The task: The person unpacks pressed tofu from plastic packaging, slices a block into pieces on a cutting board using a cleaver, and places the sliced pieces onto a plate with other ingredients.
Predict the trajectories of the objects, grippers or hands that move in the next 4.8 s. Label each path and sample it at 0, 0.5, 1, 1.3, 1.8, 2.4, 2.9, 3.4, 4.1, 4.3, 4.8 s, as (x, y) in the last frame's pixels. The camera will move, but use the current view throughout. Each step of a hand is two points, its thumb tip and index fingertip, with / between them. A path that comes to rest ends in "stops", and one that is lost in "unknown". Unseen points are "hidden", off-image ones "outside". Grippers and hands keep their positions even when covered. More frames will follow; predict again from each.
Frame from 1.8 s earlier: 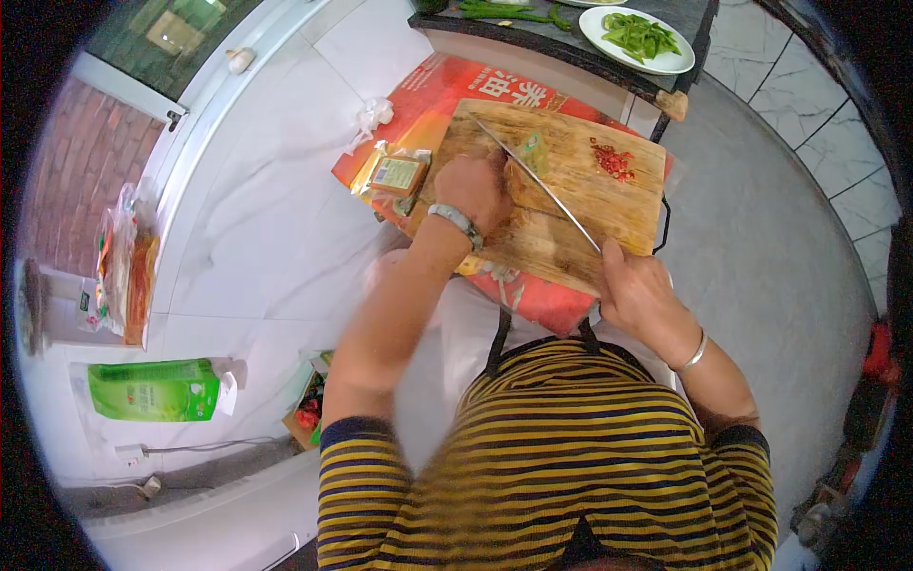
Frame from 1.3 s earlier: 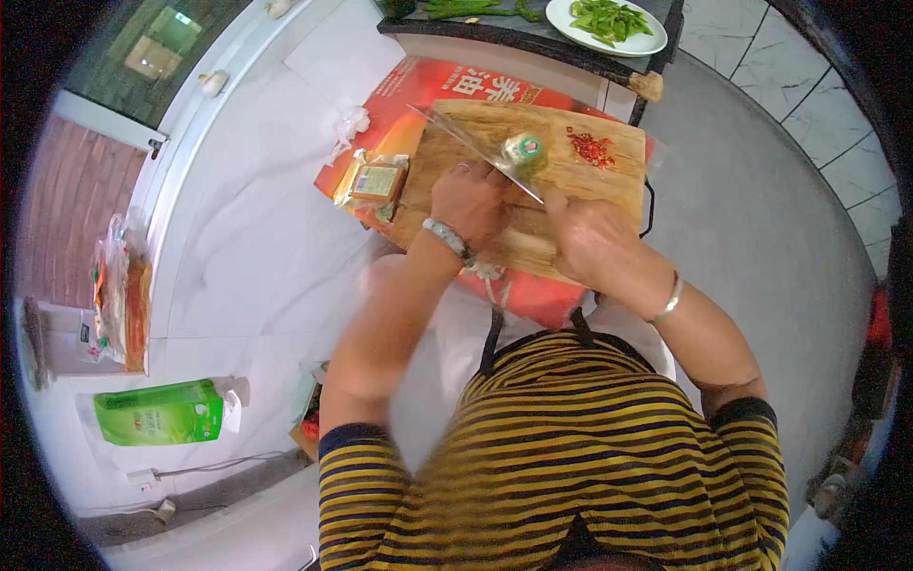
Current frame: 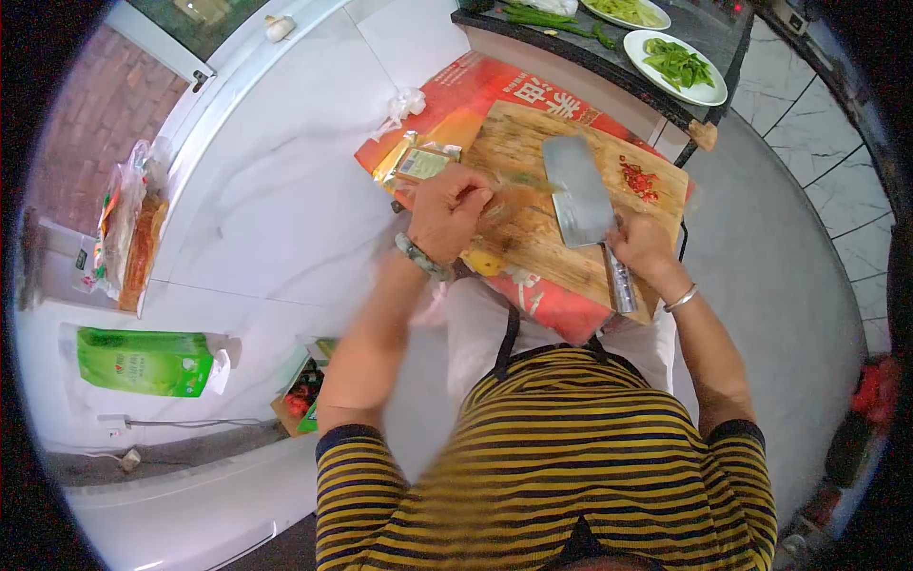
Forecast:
steel cleaver: (582, 200) (576, 180) stops
brown pressed tofu block: (492, 204) (518, 197) (541, 189) (501, 190) (498, 187) (509, 190) (490, 198) (492, 213) (491, 195) (474, 203) (332, 244)
clear printed plastic tofu wrapper: (511, 188) (535, 167) (541, 147) (570, 120) (566, 206) (554, 253) (536, 254) (527, 261) (508, 201) (493, 205) (366, 233)
left hand: (485, 193)/(485, 191) (523, 194)/(511, 192) (542, 210)/(524, 216) (499, 209)/(490, 218) (502, 209)/(495, 210) (509, 202)/(494, 195) (499, 206)/(484, 183) (492, 226)/(482, 193) (452, 201)/(443, 165) (433, 209)/(429, 175) (306, 259)/(295, 235)
right hand: (606, 229)/(615, 200) (538, 156)/(542, 157) (525, 99)/(534, 100) (567, 76)/(565, 80) (544, 152)/(542, 148) (520, 201)/(527, 203) (506, 202)/(514, 204) (512, 216)/(508, 220) (546, 190)/(539, 183) (517, 198)/(509, 191) (360, 221)/(353, 218)

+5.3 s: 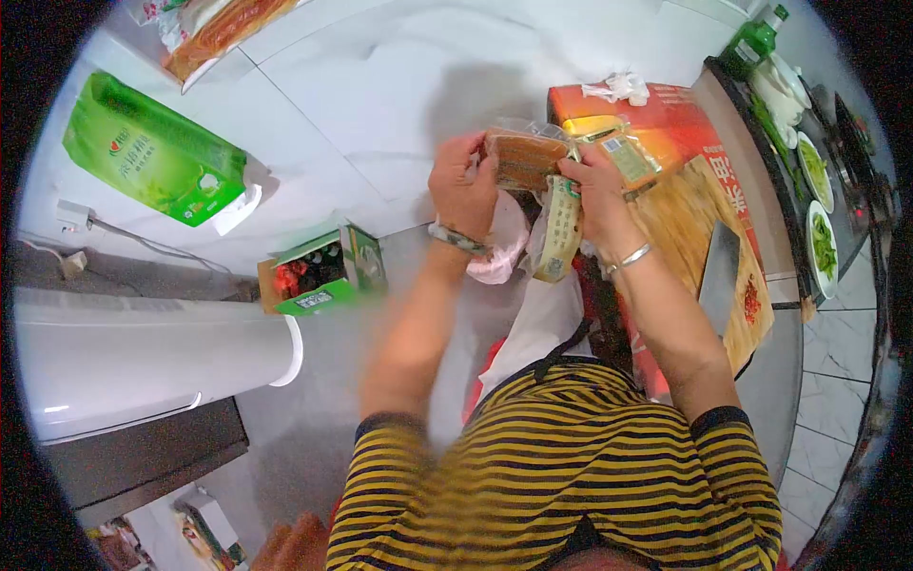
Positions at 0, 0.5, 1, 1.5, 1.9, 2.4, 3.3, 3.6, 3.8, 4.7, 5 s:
steel cleaver: (719, 278) (719, 278) (719, 278) (719, 278) (719, 278) (719, 278) (728, 296) (764, 303) (765, 315) (746, 308) (732, 303)
brown pressed tofu block: (525, 160) (532, 162) (465, 167) (420, 189) (430, 202) (627, 190) (686, 235) (697, 240) (706, 264) (701, 289) (709, 291)
clear printed plastic tofu wrapper: (553, 200) (549, 202) (553, 174) (515, 192) (488, 230) stops
left hand: (488, 155)/(483, 135) (497, 165)/(492, 140) (438, 169)/(434, 159) (406, 192)/(396, 190) (417, 203)/(407, 199) (610, 185)/(602, 167) (674, 238)/(669, 203) (681, 260)/(689, 217) (690, 279)/(708, 233) (683, 307)/(701, 263) (696, 306)/(716, 279)
right hand: (560, 160)/(552, 154) (560, 160)/(546, 150) (574, 141)/(566, 137) (527, 168)/(534, 167) (522, 179)/(527, 171) (669, 284)/(672, 261) (731, 354)/(729, 334) (747, 372)/(756, 356) (748, 374)/(746, 373) (738, 373)/(737, 367) (742, 369)/(750, 352)

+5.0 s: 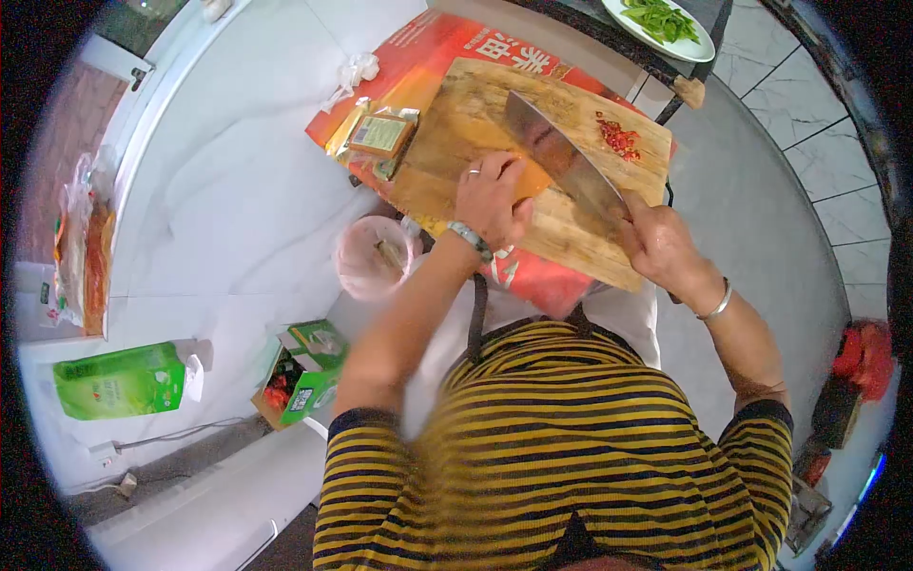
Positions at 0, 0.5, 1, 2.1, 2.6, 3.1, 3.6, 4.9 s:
steel cleaver: (568, 164) (557, 164) (541, 154) (541, 152) (542, 163) (538, 166) (533, 169) (526, 169)
brown pressed tofu block: (525, 177) (529, 177) (529, 178) (526, 181) (524, 185) (522, 188) (517, 191) (511, 198)
left hand: (524, 202)/(520, 161) (530, 197)/(526, 163) (530, 198)/(526, 163) (526, 198)/(521, 169) (526, 199)/(519, 171) (526, 197)/(520, 172) (522, 201)/(514, 175) (512, 213)/(507, 185)
right hand: (630, 224)/(624, 198) (632, 243)/(629, 215) (612, 214)/(606, 194) (617, 216)/(605, 198) (617, 219)/(610, 201) (611, 218)/(604, 204) (597, 214)/(593, 203) (589, 221)/(586, 209)

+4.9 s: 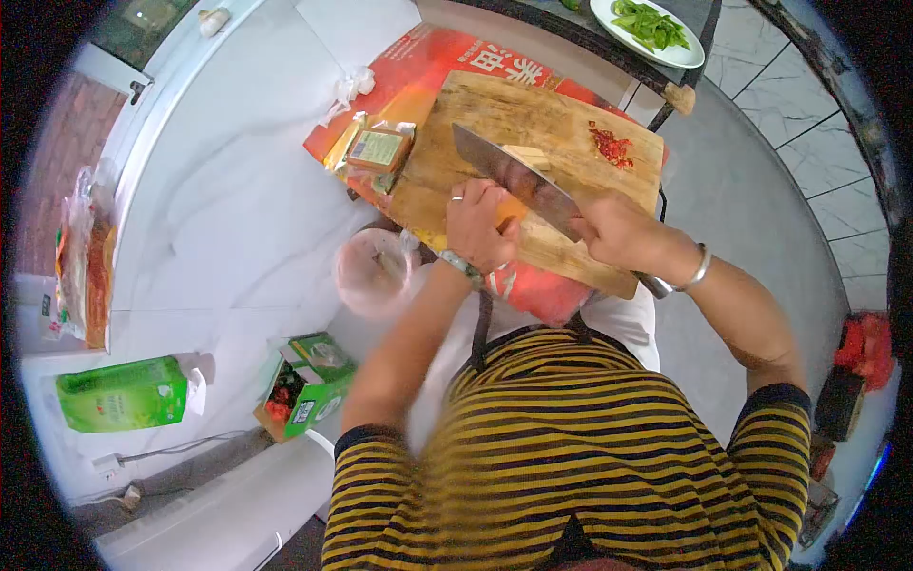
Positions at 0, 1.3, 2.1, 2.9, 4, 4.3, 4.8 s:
steel cleaver: (522, 181) (505, 188) (497, 195) (507, 192) (504, 197) stops
left hand: (509, 224)/(504, 197) (498, 229)/(499, 204) (497, 230)/(493, 209) (498, 231)/(490, 207) (487, 235)/(492, 213) stops
right hand: (584, 230)/(581, 218) (565, 229)/(564, 218) (558, 236)/(561, 227) (568, 233)/(568, 222) (564, 233)/(573, 228) (554, 234)/(560, 226) (565, 236)/(571, 225)

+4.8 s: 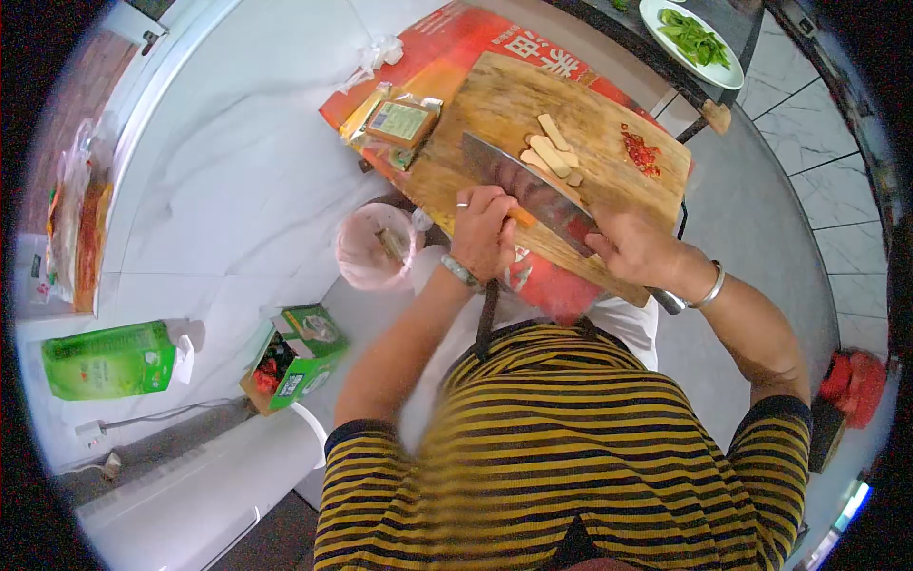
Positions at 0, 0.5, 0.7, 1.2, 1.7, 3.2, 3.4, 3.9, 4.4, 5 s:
steel cleaver: (534, 193) (530, 183) (535, 185) (522, 193) (529, 190) (550, 153) (543, 160) (541, 168) (545, 159) (570, 151)
pale tofu slices: (552, 153) (552, 153) (552, 153) (552, 153) (552, 153) (552, 153) (552, 153) (552, 153) (552, 153) (498, 156)
left hand: (506, 224)/(514, 206) (508, 224)/(515, 209) (507, 223)/(512, 207) (506, 224)/(511, 208) (504, 219)/(507, 209) (474, 150)/(517, 136) (498, 143)/(545, 131) (490, 146)/(526, 128) (496, 153)/(521, 137) (512, 160)/(518, 148)
right hand: (593, 238)/(600, 228) (588, 233)/(591, 226) (590, 230)/(590, 217) (574, 240)/(581, 233) (583, 227)/(588, 214) (586, 201)/(577, 195) (578, 205)/(576, 208) (574, 203)/(575, 219) (589, 204)/(585, 220) (605, 195)/(600, 211)

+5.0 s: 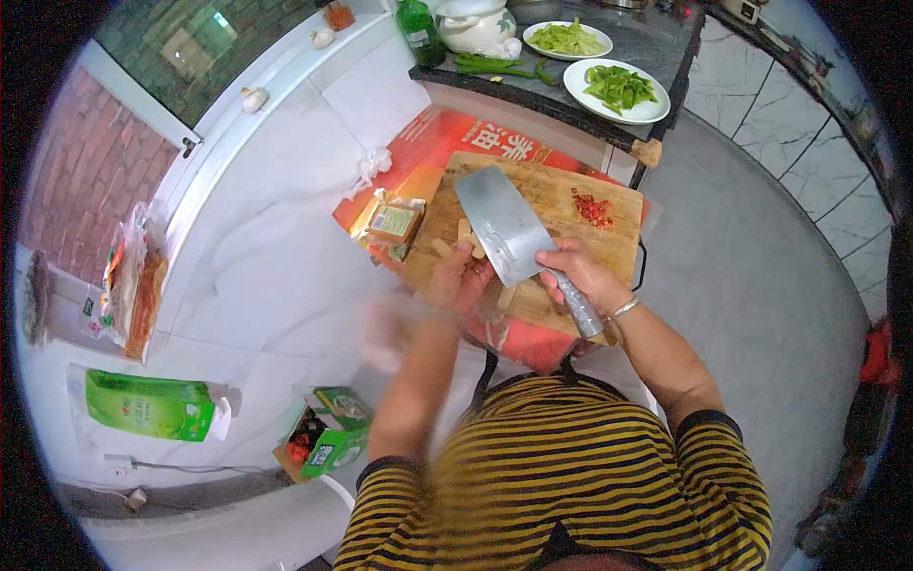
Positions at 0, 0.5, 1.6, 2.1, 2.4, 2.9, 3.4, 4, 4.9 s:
steel cleaver: (506, 226) (503, 226) (566, 238) (537, 235) (521, 237) (520, 213) (499, 172) (510, 184) (531, 206)
pale tofu slices: (469, 240) (470, 246) (512, 243) (502, 239) (490, 231) (490, 194) (477, 161) (472, 161) (489, 195)
left hand: (470, 241)/(477, 231) (477, 249)/(479, 240) (499, 287)/(482, 242) (525, 257)/(514, 223) (528, 253)/(490, 218) (518, 212)/(490, 180) (495, 172)/(477, 154) (498, 175)/(489, 158) (475, 165)/(475, 157)
right hand: (540, 254)/(541, 267) (541, 249)/(548, 266) (590, 272)/(584, 276) (555, 287)/(550, 291) (540, 293)/(542, 303) (527, 257)/(525, 261) (510, 204)/(509, 211) (532, 214)/(535, 210) (551, 245)/(547, 244)

